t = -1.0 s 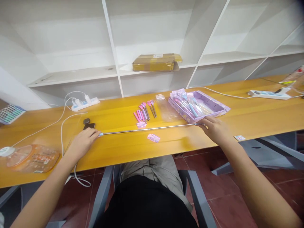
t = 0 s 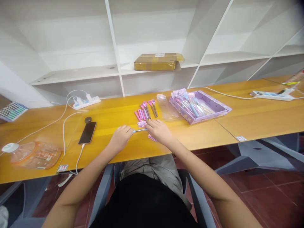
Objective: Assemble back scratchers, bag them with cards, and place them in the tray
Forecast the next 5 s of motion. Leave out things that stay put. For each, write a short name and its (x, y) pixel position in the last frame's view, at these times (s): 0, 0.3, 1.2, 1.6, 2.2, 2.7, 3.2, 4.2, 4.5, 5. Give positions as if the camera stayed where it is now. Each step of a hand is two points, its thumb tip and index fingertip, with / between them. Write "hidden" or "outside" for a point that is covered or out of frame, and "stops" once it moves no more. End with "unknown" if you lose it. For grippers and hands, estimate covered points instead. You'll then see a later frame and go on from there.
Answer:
blue telescopic back scratcher: (140, 130) (140, 130) (150, 129) (153, 130) (141, 121) (139, 117) (137, 118) (144, 119) (154, 112) (140, 122)
clear plastic bag: (166, 108) (166, 108) (166, 108) (166, 108) (166, 108) (166, 108) (160, 98) (133, 114) (120, 112) (108, 113)
left hand: (133, 133)/(132, 134) (133, 133)/(131, 133) (100, 136)/(100, 135) (105, 137)/(108, 136) (135, 125)/(135, 127) (134, 125)/(135, 124) (134, 125)/(136, 125) (144, 131)/(142, 133) (136, 121)/(135, 123) (127, 116)/(126, 120)
right hand: (149, 131)/(145, 128) (148, 131)/(146, 129) (199, 124)/(200, 126) (199, 122)/(198, 124) (148, 117)/(148, 118) (167, 113)/(170, 110) (163, 105)/(165, 107) (141, 121)/(142, 122) (153, 108)/(151, 111) (141, 122)/(141, 127)

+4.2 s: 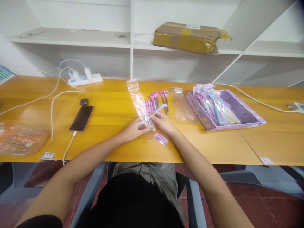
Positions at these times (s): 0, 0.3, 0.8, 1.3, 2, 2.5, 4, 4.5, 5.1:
blue telescopic back scratcher: (153, 114) (168, 107) (146, 117) (147, 117) (148, 118) (143, 114) (130, 117) (132, 114) (136, 109)
clear plastic bag: (140, 106) (123, 100) (107, 99) (112, 97) (116, 96) (111, 97) (120, 101) (125, 104) (133, 105)
left hand: (150, 130)/(147, 130) (142, 115)/(139, 117) (131, 107)/(129, 111) (135, 110)/(132, 112) (137, 111)/(136, 111) (133, 107)/(131, 109) (129, 105)/(130, 108) (133, 108)/(133, 111) (144, 119)/(143, 121)
right hand: (149, 116)/(149, 117) (169, 103)/(164, 106) (148, 119)/(147, 124) (148, 119)/(146, 123) (149, 119)/(149, 124) (151, 118)/(150, 115) (141, 138)/(143, 125) (140, 134)/(144, 129) (140, 128)/(148, 121)

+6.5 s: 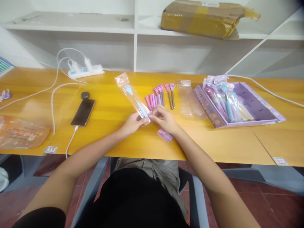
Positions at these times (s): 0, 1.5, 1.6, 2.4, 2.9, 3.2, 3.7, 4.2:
blue telescopic back scratcher: (136, 103) (141, 129) (139, 130) (135, 139) (135, 140) (137, 142) stops
clear plastic bag: (133, 99) (140, 124) (139, 125) (136, 137) (135, 137) (137, 139) stops
pink label card: (165, 135) (165, 135) (165, 135) (162, 121) stops
pink label card: hidden hidden hidden hidden (154, 114) (154, 115) (160, 108) (160, 110)
left hand: (151, 118)/(148, 118) (140, 104)/(139, 110) (138, 101)/(138, 110) (150, 114)/(145, 114) (150, 119)/(149, 112) (151, 127)/(154, 113) (150, 129)/(157, 110) (150, 128)/(154, 113)
right hand: (149, 116)/(153, 117) (156, 132)/(160, 125) (161, 136)/(163, 127) (163, 129)/(165, 118) (156, 119)/(157, 114) (149, 117)/(150, 114) (160, 108)/(167, 102) (157, 112)/(162, 106)

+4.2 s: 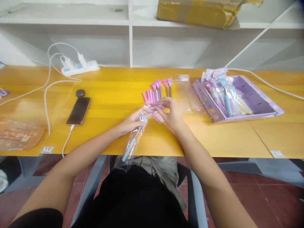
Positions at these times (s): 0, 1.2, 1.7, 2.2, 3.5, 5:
pink label card: (157, 107) (158, 104) (155, 105) (151, 110) (149, 112) (147, 113)
left hand: (147, 125)/(151, 110) (147, 128)/(153, 110) (147, 127)/(153, 110) (147, 127)/(152, 110) (143, 126)/(150, 105) (145, 126)/(147, 104)
right hand: (154, 108)/(159, 102) (154, 108)/(166, 95) (153, 109)/(157, 98) (154, 109)/(154, 101) (153, 109)/(152, 107) (150, 111)/(150, 111)

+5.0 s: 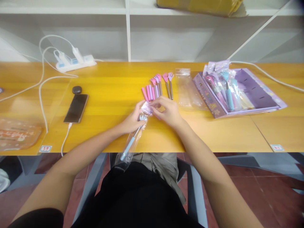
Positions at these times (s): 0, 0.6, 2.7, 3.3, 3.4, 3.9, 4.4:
blue telescopic back scratcher: (133, 138) (134, 137) (139, 127) (179, 84) (213, 65) (224, 84) (232, 89)
clear plastic bag: (134, 135) (135, 135) (138, 123) (179, 78) (215, 58) (223, 81) (231, 86)
pink label card: (147, 109) (148, 107) (134, 95) (176, 39) (229, 7) (216, 66) (224, 63)
left hand: (145, 123)/(147, 100) (145, 122)/(150, 102) (141, 108)/(136, 97) (137, 100)/(131, 93) (138, 101)/(133, 96) (141, 105)/(139, 107) (138, 113)/(140, 112)
right hand: (150, 107)/(149, 107) (149, 107)/(149, 104) (145, 115)/(145, 114) (175, 91)/(176, 88) (205, 79)/(205, 75) (217, 90)/(221, 92) (175, 85)/(175, 87)

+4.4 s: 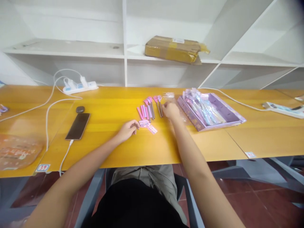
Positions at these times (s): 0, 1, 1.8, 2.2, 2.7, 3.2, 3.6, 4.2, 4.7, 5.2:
purple-claw metal scratcher rod: (149, 109) (152, 107) (158, 100) (135, 115) (161, 106) (159, 108) (157, 109) (153, 110) (157, 115) (156, 121)
purple handle grip: (147, 113) (147, 113) (147, 113) (131, 123) (136, 120) (137, 123) (138, 123) (138, 122) (140, 125) (140, 128)
left hand: (137, 129)/(138, 128) (139, 130)/(140, 130) (136, 125)/(138, 123) (133, 115)/(134, 119) (138, 120)/(141, 119) (140, 125)/(143, 117) (140, 125)/(143, 118) (140, 124)/(142, 121) (143, 126)/(143, 129) (143, 129)/(141, 134)
right hand: (165, 105)/(166, 107) (152, 111)/(153, 111) (150, 107)/(153, 113) (135, 121)/(135, 126) (160, 100)/(154, 108) (154, 104)/(153, 113) (152, 104)/(149, 114) (145, 110)/(141, 119) (171, 96)/(158, 101) (164, 97)/(153, 110)

